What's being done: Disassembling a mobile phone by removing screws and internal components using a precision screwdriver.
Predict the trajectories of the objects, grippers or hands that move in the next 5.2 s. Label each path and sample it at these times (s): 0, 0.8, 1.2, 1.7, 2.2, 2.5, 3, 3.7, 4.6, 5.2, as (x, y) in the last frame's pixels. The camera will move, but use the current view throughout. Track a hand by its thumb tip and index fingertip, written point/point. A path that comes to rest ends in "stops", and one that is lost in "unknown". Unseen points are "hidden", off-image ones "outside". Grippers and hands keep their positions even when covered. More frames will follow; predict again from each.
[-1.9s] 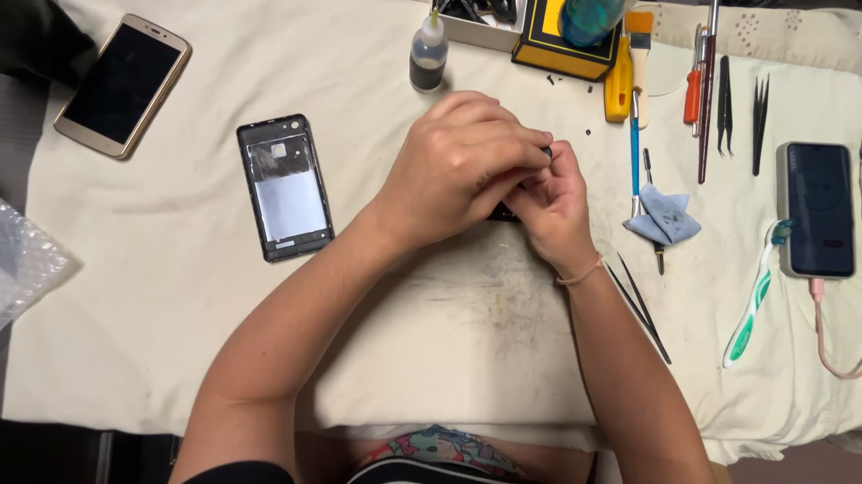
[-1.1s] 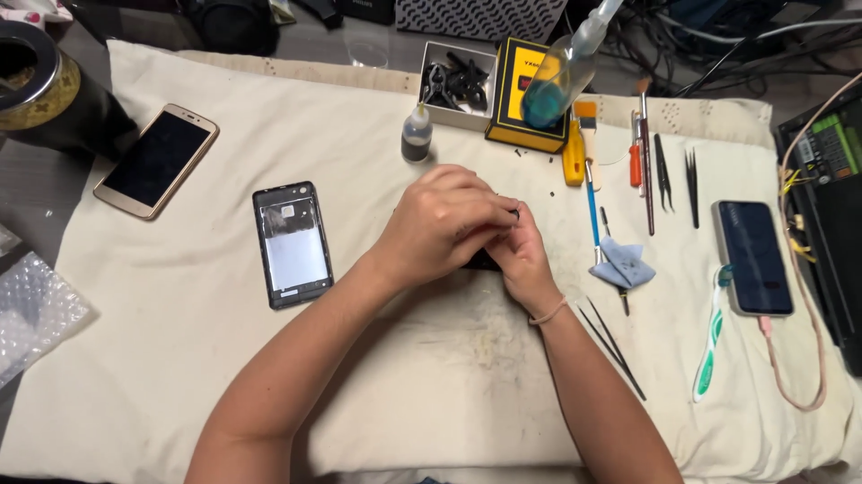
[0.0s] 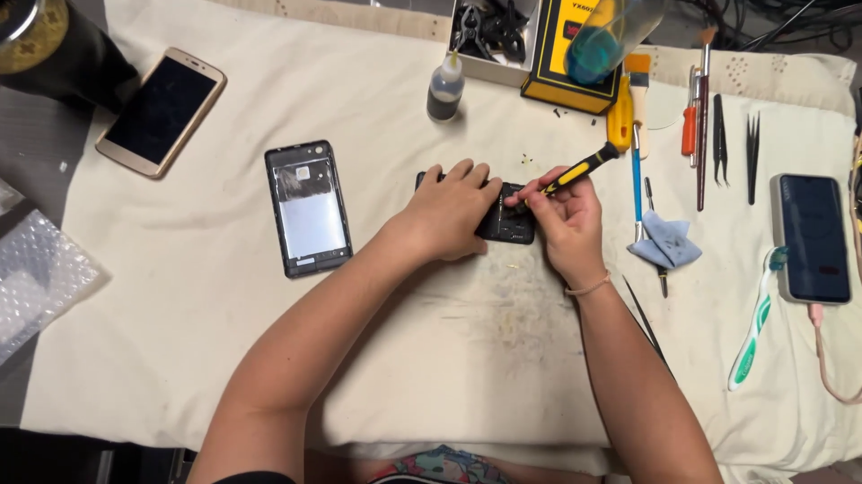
black opened phone body: (482, 211) (488, 214) (488, 214) (488, 214) (488, 214) (488, 214) (499, 204) (516, 179) (525, 195) (527, 195)
black and yellow precision screwdriver: (568, 176) (569, 184) (564, 186) (590, 184) (584, 182) (592, 185) (607, 177) (581, 199) (596, 197) (596, 197)
left hand: (477, 248)/(500, 187) (515, 216)/(509, 158) (520, 214)/(512, 158) (506, 181)/(510, 166) (495, 183)/(493, 183) (497, 182)/(493, 180) (505, 180)/(506, 174) (491, 147)/(500, 143) (494, 165)/(511, 160) (495, 168)/(511, 166)
right hand: (530, 195)/(544, 179) (551, 178)/(552, 163) (546, 180)/(546, 165) (570, 176)/(560, 176) (561, 178)/(555, 182) (558, 178)/(565, 177) (597, 168)/(609, 137) (559, 187)/(582, 184) (571, 186)/(598, 186) (570, 185)/(597, 185)

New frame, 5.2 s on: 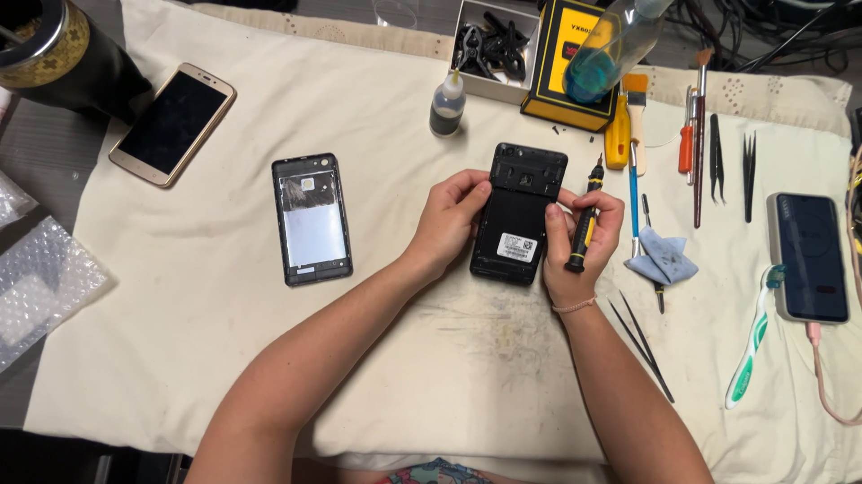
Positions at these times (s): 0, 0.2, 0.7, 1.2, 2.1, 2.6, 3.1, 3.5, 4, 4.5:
black opened phone body: (519, 214) (519, 216) (490, 236) (485, 238) (489, 235) (491, 235) (499, 249) stops
black and yellow precision screwdriver: (586, 216) (585, 214) (609, 214) (593, 216) (572, 199) (543, 192) (554, 202) (545, 200) (548, 192) (546, 189)
left hand: (486, 186)/(503, 184) (485, 188)/(502, 186) (499, 205)/(504, 200) (490, 275)/(519, 211) (479, 267)/(484, 210) (484, 269)/(496, 189) (553, 204)/(563, 195) (553, 188)/(553, 186) (550, 188)/(547, 188) (548, 188)/(546, 190)
right hand: (561, 204)/(587, 205) (561, 202)/(587, 201) (628, 208)/(613, 170) (561, 193)/(570, 180) (539, 201)/(538, 205) (507, 209)/(512, 200) (513, 216)/(519, 200) (521, 198)/(535, 197) (540, 203)/(545, 188) (542, 193)/(524, 191)

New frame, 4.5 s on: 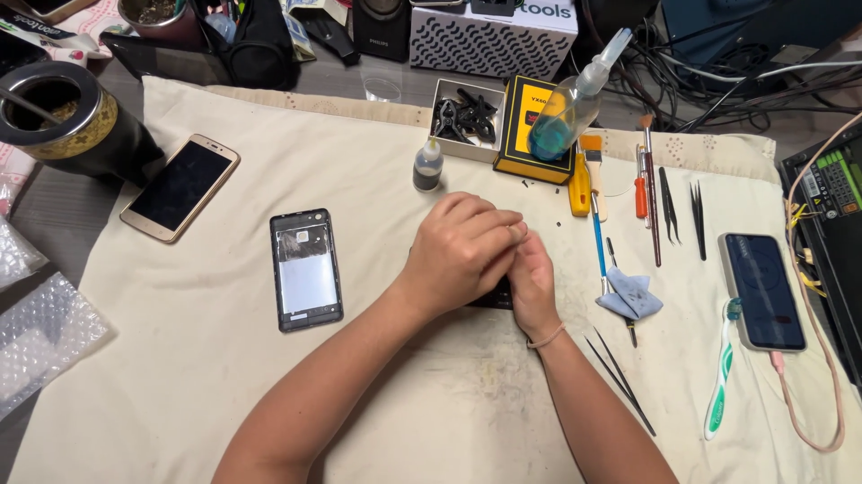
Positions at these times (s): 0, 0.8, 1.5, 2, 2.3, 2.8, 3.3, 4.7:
black and yellow precision screwdriver: (519, 237) (520, 244) (510, 248) (525, 236) (529, 237) (531, 232) stops
left hand: (518, 236)/(516, 238) (520, 247)/(513, 250) (514, 255)/(500, 252) (521, 242)/(525, 241) (532, 241)/(526, 238) (531, 237)/(522, 241) (531, 242)/(525, 242) (482, 318)/(470, 244)
right hand: (516, 241)/(500, 239) (513, 242)/(498, 244) (523, 248)/(501, 241) (524, 244)/(507, 237) (503, 252)/(519, 246) (509, 250)/(525, 224) (523, 247)/(514, 222) (533, 240)/(568, 205)

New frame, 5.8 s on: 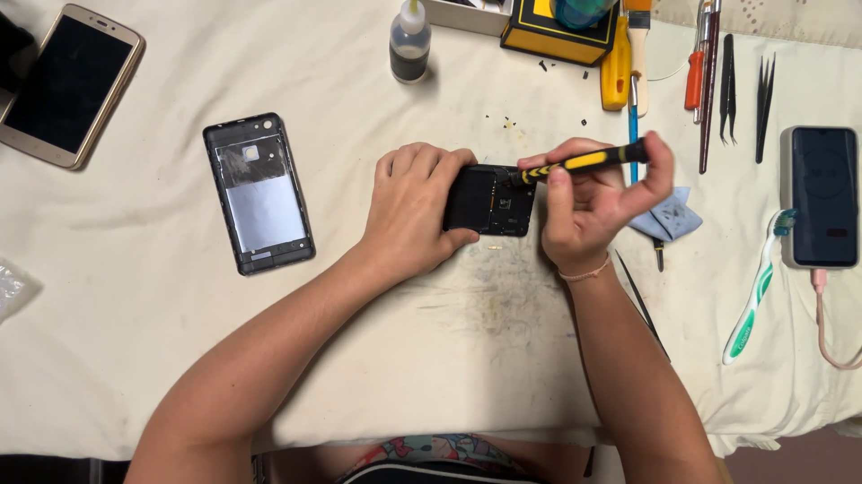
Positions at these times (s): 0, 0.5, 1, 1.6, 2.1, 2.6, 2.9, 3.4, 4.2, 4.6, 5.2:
black opened phone body: (474, 199) (472, 199) (470, 199) (473, 199) (470, 200) (465, 224) stops
black and yellow precision screwdriver: (582, 163) (602, 161) (574, 163) (585, 162) (563, 159) (518, 134) (527, 118) (541, 134) (527, 127) (521, 128) (532, 150)
left hand: (476, 241)/(473, 166) (477, 240)/(468, 165) (474, 240)/(465, 165) (476, 241)/(468, 166) (469, 238)/(465, 162) (473, 200)/(485, 116) (524, 126)/(537, 120) (536, 143)/(545, 132) (524, 135)/(529, 129) (521, 135)/(525, 130) (540, 136)/(533, 139)
right hand: (560, 167)/(636, 143) (583, 162)/(676, 145) (553, 165)/(626, 147) (562, 160)/(646, 151) (536, 159)/(630, 142) (500, 150)/(549, 99) (501, 152)/(553, 100) (506, 157)/(502, 157) (496, 148)/(503, 144) (494, 145)/(501, 145) (508, 143)/(509, 148)

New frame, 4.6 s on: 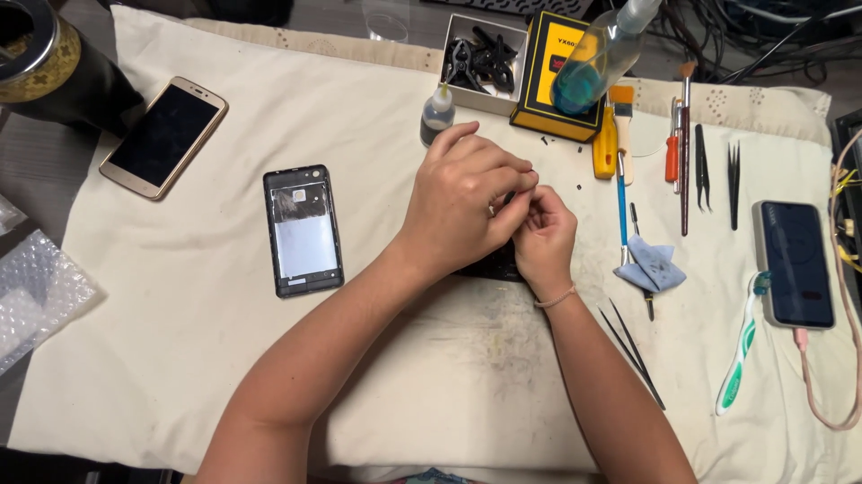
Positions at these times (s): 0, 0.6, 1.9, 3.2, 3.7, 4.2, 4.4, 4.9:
black and yellow precision screwdriver: (528, 184) (537, 203) (524, 190) (524, 197) (521, 186) (528, 180) (537, 177) (541, 180)
right hand: (504, 198)/(510, 199) (516, 199)/(517, 203) (500, 212)/(516, 192) (498, 208)/(505, 195) (515, 206)/(508, 190) (498, 209)/(519, 194) (519, 200)/(525, 186) (509, 198)/(514, 189)

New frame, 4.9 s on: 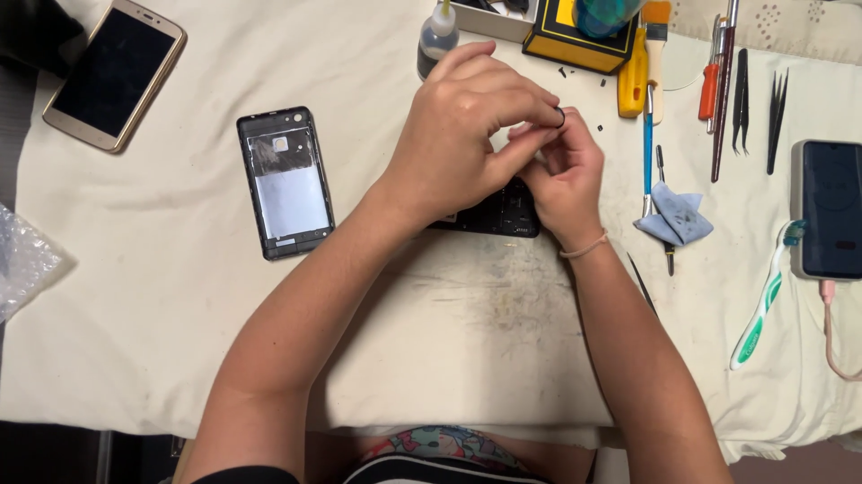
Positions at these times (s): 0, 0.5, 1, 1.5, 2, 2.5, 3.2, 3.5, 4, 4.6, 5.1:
black and yellow precision screwdriver: (555, 124) (548, 131) (542, 126) (543, 123) (547, 121) (559, 128) (560, 126) (571, 124) (609, 123) (590, 123) (589, 127)
tiny phone screw: hidden hidden hidden hidden hidden hidden hidden (505, 169) (531, 112) (520, 126) (521, 129)
left hand: (553, 128)/(556, 122) (552, 139)/(553, 130) (540, 135)/(547, 127) (539, 127)/(544, 123) (541, 129)/(544, 124) (561, 137)/(559, 130) (544, 98)/(551, 64) (503, 53)/(453, 84) (505, 110)/(509, 94) (489, 159)/(483, 144) (499, 148)/(507, 132)
right hand: (515, 146)/(523, 134) (556, 147)/(515, 138) (525, 140)/(514, 123) (503, 162)/(516, 134) (530, 147)/(510, 140) (569, 150)/(532, 116) (531, 146)/(531, 136) (543, 139)/(541, 135) (580, 117)/(588, 110) (561, 124)/(565, 117) (558, 126)/(563, 121)

